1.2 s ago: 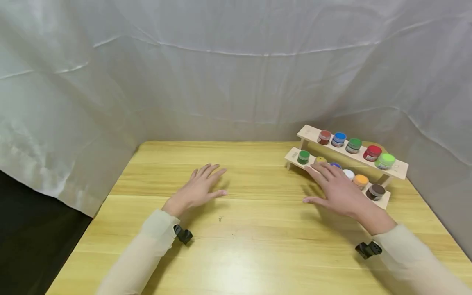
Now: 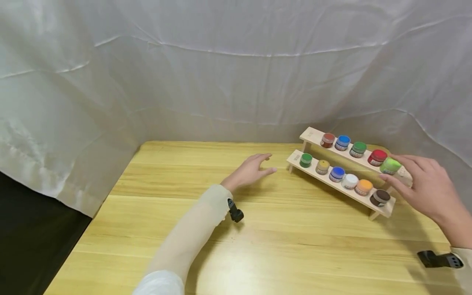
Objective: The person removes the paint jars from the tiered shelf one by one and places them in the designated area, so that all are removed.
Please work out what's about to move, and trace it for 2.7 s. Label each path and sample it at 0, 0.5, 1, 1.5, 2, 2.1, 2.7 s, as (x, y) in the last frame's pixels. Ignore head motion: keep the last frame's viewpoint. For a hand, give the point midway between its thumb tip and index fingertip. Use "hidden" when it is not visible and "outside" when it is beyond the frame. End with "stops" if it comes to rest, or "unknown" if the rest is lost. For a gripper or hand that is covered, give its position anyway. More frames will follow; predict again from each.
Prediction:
left hand: (275, 161) (288, 155) (293, 157) stops
right hand: (387, 166) (405, 168) (400, 174) stops

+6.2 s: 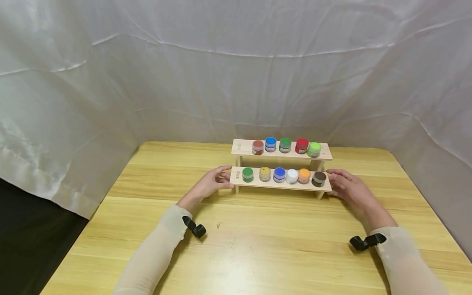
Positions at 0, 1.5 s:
left hand: (234, 175) (255, 149)

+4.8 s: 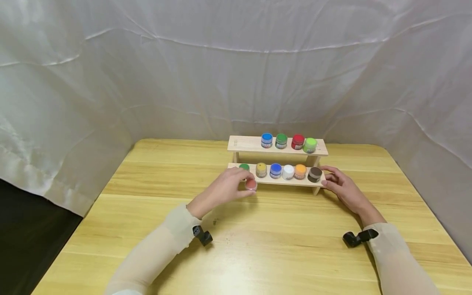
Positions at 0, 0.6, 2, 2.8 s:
reddish-brown paint jar: (251, 185) (243, 197) (238, 201) (238, 201)
left hand: (256, 187) (248, 200) (244, 189) (257, 157)

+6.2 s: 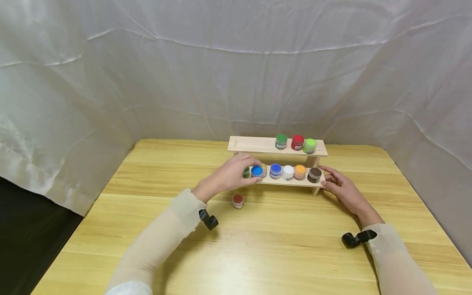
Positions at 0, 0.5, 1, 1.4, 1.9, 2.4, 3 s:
light blue paint jar: (257, 172) (256, 186) (256, 195) (256, 200) stops
left hand: (263, 173) (262, 188) (261, 196) (261, 200) (261, 200) (265, 193) (276, 169)

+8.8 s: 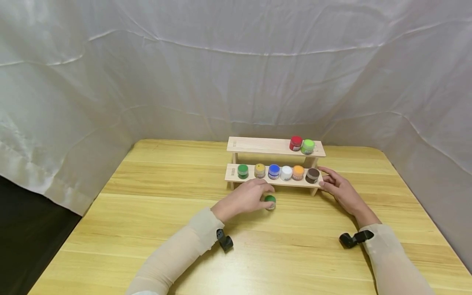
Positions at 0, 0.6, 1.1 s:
left hand: (275, 198) (287, 178) (290, 154)

